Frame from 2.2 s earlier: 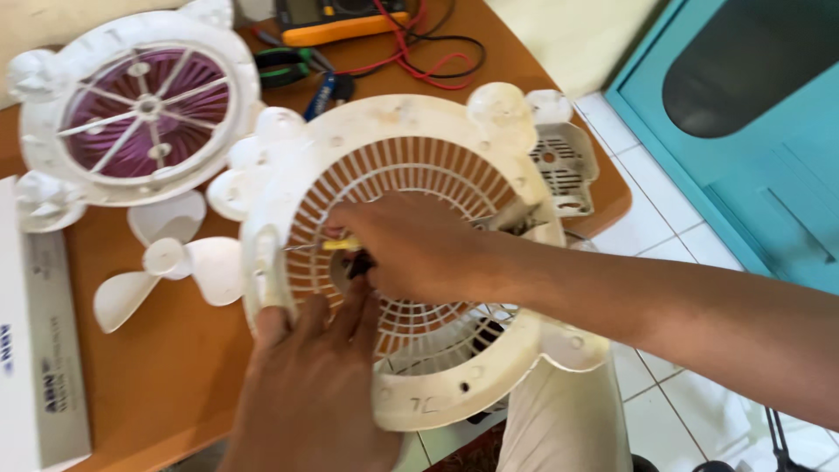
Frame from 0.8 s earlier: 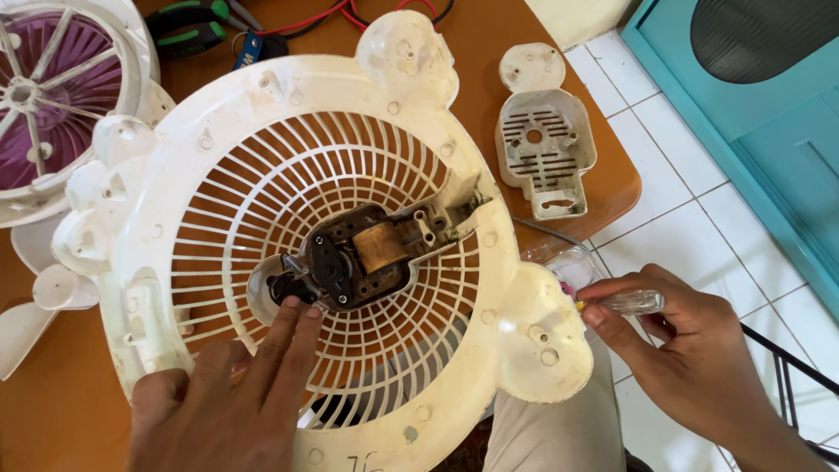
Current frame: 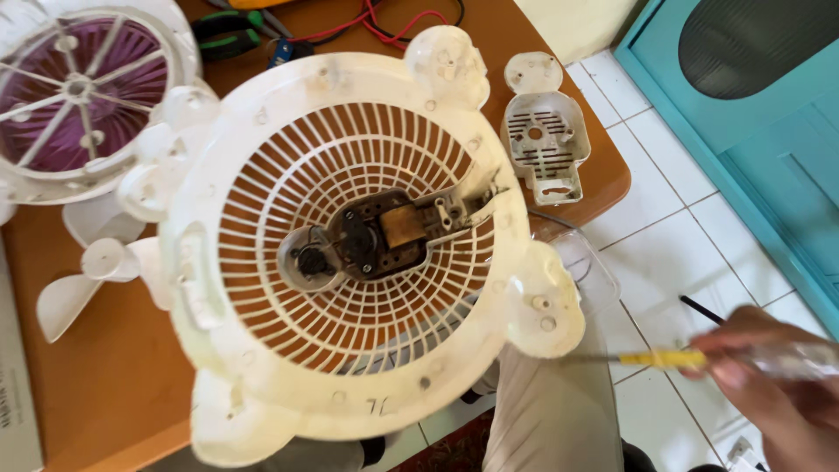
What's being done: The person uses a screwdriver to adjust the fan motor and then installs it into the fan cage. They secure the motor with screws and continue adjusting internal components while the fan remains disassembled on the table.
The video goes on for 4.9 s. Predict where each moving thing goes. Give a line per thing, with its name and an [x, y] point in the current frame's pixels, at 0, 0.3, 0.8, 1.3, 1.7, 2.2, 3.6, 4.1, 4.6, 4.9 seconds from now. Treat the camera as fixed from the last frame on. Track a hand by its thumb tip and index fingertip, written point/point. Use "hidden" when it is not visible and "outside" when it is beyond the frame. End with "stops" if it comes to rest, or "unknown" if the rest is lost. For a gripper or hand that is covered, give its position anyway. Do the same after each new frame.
yellow and clear screwdriver: [688, 358] [664, 465] outside outside outside [563, 244] [397, 236] [368, 254] [365, 273] [344, 263]
white fan cage with motor: [361, 243] [361, 243] [361, 243] [361, 243] [361, 243] [361, 243] [355, 215] [373, 224] [370, 223] [374, 216]
left hand: [388, 433]/[386, 372] outside/[501, 456] outside outside outside [204, 325]/[199, 280] [242, 298]/[166, 230] [280, 329]/[214, 247] [274, 289]/[221, 237] [264, 298]/[180, 184]
right hand: [707, 359]/[691, 337] outside/[684, 436] outside outside outside/[641, 460] [612, 256]/[608, 232] [404, 244]/[405, 218] [375, 267]/[374, 237] [369, 295]/[361, 263] [356, 291]/[348, 258]

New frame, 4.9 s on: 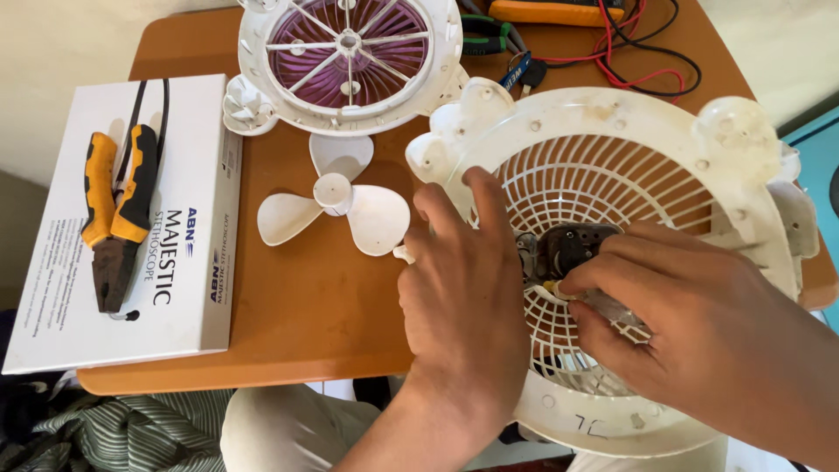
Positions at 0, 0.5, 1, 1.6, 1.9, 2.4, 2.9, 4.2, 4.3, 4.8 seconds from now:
yellow and clear screwdriver: [577, 294] [602, 297] [604, 298] [609, 257] hidden hidden hidden [566, 262] stops
white fan cage with motor: [610, 262] [620, 258] [627, 264] [626, 268] [616, 276] [611, 266] [626, 272] stops
left hand: [474, 294]/[458, 177] [490, 264]/[470, 173] [509, 279]/[472, 181] [477, 286]/[463, 175] [481, 298]/[464, 185] [474, 281]/[461, 190] [477, 275]/[470, 190] [494, 289]/[484, 196] [491, 292]/[483, 195] [494, 284]/[486, 191]
right hand: [581, 323]/[582, 291] [583, 312]/[598, 281] [592, 311]/[605, 288] [584, 273]/[578, 252] [549, 285]/[515, 249] [568, 283]/[527, 238] [571, 285]/[532, 241] [561, 286]/[544, 248] [560, 287]/[545, 247] [554, 289]/[553, 255]

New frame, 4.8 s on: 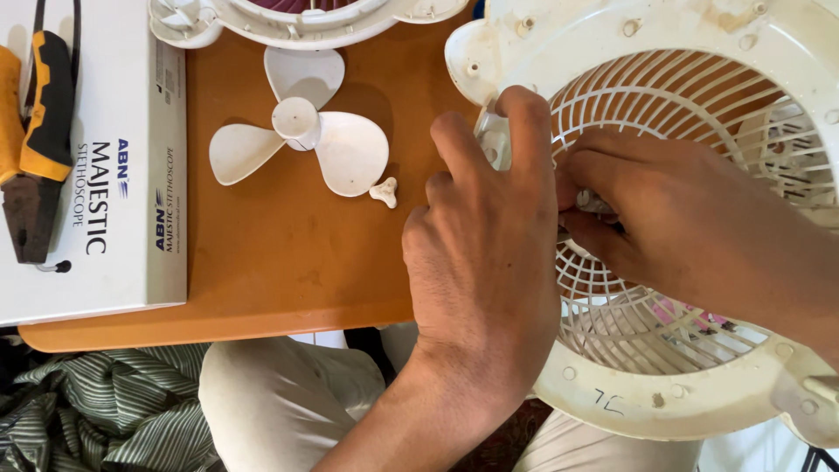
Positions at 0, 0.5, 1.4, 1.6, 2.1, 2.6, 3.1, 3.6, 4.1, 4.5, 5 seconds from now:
yellow and clear screwdriver: [591, 202] [589, 199] [596, 193] [597, 192] [592, 188] [589, 192] [715, 154] [697, 244] [675, 243] [676, 238] [685, 237]
white fan cage with motor: [675, 210] [672, 208] [659, 211] [649, 213] [653, 208] [653, 208] [665, 230] [673, 227] stops
left hand: [501, 230]/[496, 108] [498, 225]/[493, 112] [492, 224]/[489, 110] [494, 197]/[486, 111] [491, 213]/[492, 110] [483, 220]/[491, 107] [495, 223]/[499, 113] [500, 223]/[501, 123] [504, 223]/[503, 122] stops
right hand: [570, 234]/[571, 193] [567, 236]/[575, 199] [566, 224]/[573, 196] [564, 228]/[574, 198] [563, 226]/[571, 192] [563, 222]/[567, 190] [627, 183]/[627, 180] [733, 260]/[723, 239] [681, 272]/[689, 228] [683, 263]/[693, 219] [705, 254]/[710, 221]

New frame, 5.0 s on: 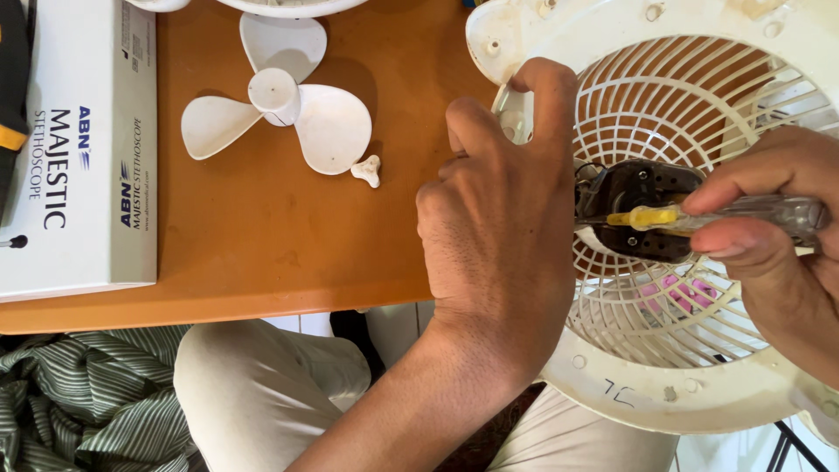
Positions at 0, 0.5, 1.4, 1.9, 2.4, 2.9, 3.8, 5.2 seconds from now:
yellow and clear screwdriver: [688, 218] [683, 219] [669, 242] [669, 239] [686, 219] [684, 221] [686, 214] [613, 196]
white fan cage with motor: [682, 205] [680, 205] [680, 205] [688, 204] [682, 200] [684, 201] [683, 200] [654, 193]
left hand: [503, 202]/[509, 91] [502, 200]/[509, 89] [501, 212]/[506, 94] [511, 194]/[517, 85] [511, 185]/[514, 78] [506, 184]/[514, 76] [505, 183]/[513, 80] [486, 214]/[462, 75]
right hand: [709, 234]/[713, 202] [705, 237]/[710, 208] [662, 289]/[675, 234] [667, 273]/[681, 222] [705, 263]/[714, 216] [698, 255]/[716, 207] [704, 245]/[726, 206] [626, 236]/[669, 196]

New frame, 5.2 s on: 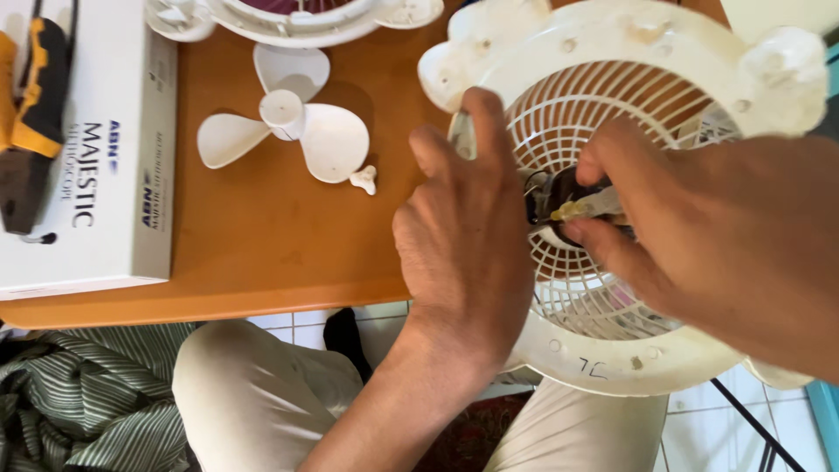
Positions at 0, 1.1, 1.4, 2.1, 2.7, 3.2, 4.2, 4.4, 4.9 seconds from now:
yellow and clear screwdriver: [586, 206] [582, 159] [595, 179] [573, 189] [568, 188] [569, 193] [581, 183] [580, 166] [587, 190]
white fan cage with motor: [616, 201] [595, 192] [598, 186] [603, 184] [598, 188] [592, 181] [591, 181] [593, 177] [621, 184]
left hand: [478, 221]/[457, 104] [520, 178]/[511, 185] [530, 175]/[514, 185] [486, 169]/[482, 145] [483, 170]/[472, 184] [496, 159]/[481, 182] [495, 162]/[482, 174] [480, 164]/[496, 151] [478, 166]/[412, 107]
right hand: [598, 240]/[633, 206] [589, 193]/[606, 159] [563, 197]/[602, 190] [567, 212]/[584, 172] [568, 182]/[600, 143] [538, 215]/[574, 189] [570, 195]/[590, 147] [578, 186]/[597, 125] [594, 199]/[599, 152]

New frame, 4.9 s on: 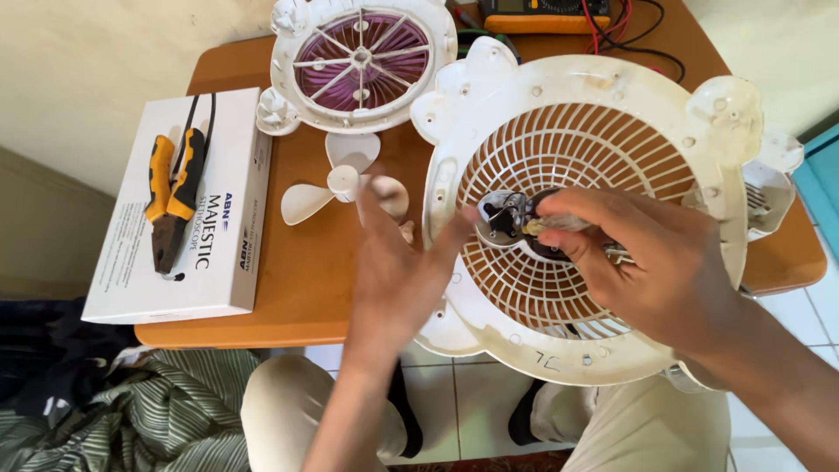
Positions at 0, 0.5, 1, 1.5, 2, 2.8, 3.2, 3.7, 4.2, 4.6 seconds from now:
yellow and clear screwdriver: [551, 224] [545, 254] [579, 270] [591, 265] [566, 261] [542, 253] [574, 262] [566, 265] [566, 263] [542, 254]
white fan cage with motor: [574, 219] [574, 202] [561, 195] [565, 196] [564, 194] [557, 188] [565, 188] [569, 189] [566, 189] [558, 191]
left hand: [471, 209]/[426, 172] [489, 287]/[468, 235] [500, 312]/[472, 262] [511, 316]/[476, 270] [513, 317]/[479, 273] [517, 323]/[480, 278] [523, 324]/[484, 287] [523, 324]/[483, 288] [522, 323]/[479, 285] [524, 325]/[481, 292]
right hand: [559, 231]/[552, 197] [567, 301]/[580, 264] [600, 300]/[632, 295] [601, 287]/[630, 262] [590, 296]/[603, 262] [573, 286]/[571, 251] [567, 265]/[574, 247] [576, 285]/[589, 267] [573, 283]/[583, 263] [569, 275]/[574, 275]

